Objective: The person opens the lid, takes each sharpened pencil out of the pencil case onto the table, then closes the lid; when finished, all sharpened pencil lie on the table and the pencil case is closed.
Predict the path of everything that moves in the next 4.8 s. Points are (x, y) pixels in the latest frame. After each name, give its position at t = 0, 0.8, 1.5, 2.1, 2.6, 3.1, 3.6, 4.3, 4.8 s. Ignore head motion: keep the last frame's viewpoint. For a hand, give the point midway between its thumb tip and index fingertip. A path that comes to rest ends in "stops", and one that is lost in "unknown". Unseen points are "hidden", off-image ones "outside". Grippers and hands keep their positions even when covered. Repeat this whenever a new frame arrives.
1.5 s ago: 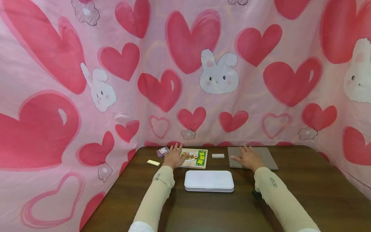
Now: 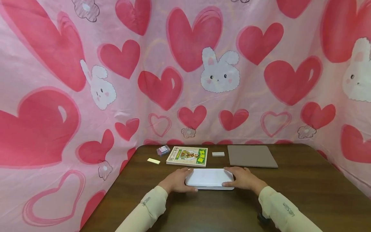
white pencil case: (209, 179) (210, 178) (209, 178) (210, 178) (209, 178) (210, 173) stops
right hand: (225, 179) (224, 182) (224, 182) (224, 179) (223, 172) (222, 159) (221, 152) (229, 158) (227, 178)

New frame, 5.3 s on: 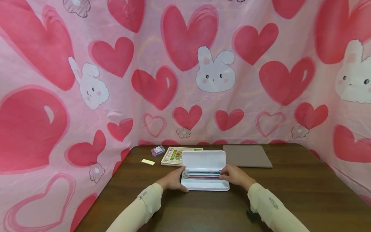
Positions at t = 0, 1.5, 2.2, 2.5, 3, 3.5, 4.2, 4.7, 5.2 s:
teal pencil: hidden (209, 172) (232, 176) (239, 176) (245, 176) (249, 177) stops
right hand: (221, 180) (229, 175) (251, 177) (257, 178) (264, 178) (268, 180) stops

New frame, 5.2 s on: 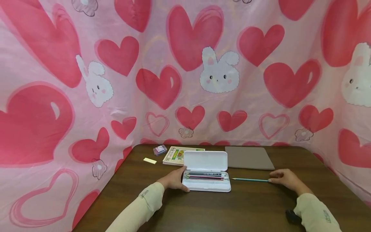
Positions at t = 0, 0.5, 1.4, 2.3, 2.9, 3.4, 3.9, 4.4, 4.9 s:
red pencil: (206, 178) (206, 178) (206, 178) (206, 178) (206, 178) (206, 176) (210, 173) (222, 171) (232, 173)
right hand: (272, 181) (260, 177) (231, 176) (224, 180) (224, 180) (224, 180) (228, 176) (241, 176) (252, 178)

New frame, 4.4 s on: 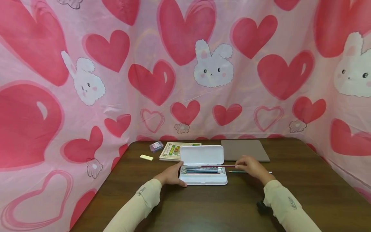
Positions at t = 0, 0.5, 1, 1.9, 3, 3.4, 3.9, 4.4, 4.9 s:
red pencil: (218, 166) (228, 168) (238, 169) (251, 172) (249, 175) (255, 175) stops
right hand: (237, 169) (248, 171) (258, 174) (272, 178) (267, 178) (254, 174) (238, 171) (226, 171) (221, 175)

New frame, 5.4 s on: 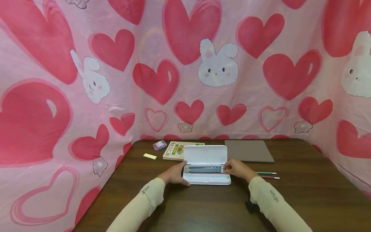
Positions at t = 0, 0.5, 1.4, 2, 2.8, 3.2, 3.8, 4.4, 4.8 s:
blue pencil: hidden (207, 168) (210, 168) (225, 169) (244, 174) (251, 177) (253, 179) stops
right hand: (224, 174) (225, 175) (229, 171) (242, 172) (265, 177) (274, 181) (277, 184) stops

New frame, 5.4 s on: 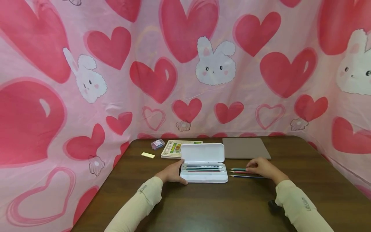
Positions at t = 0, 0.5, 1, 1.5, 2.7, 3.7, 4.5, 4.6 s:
dark green pencil: (203, 169) (203, 169) (203, 169) (204, 170) (206, 167) (230, 167) (247, 173) (249, 174)
right hand: (248, 172) (229, 169) (221, 171) (221, 173) (226, 170) (250, 171) (268, 178) (271, 179)

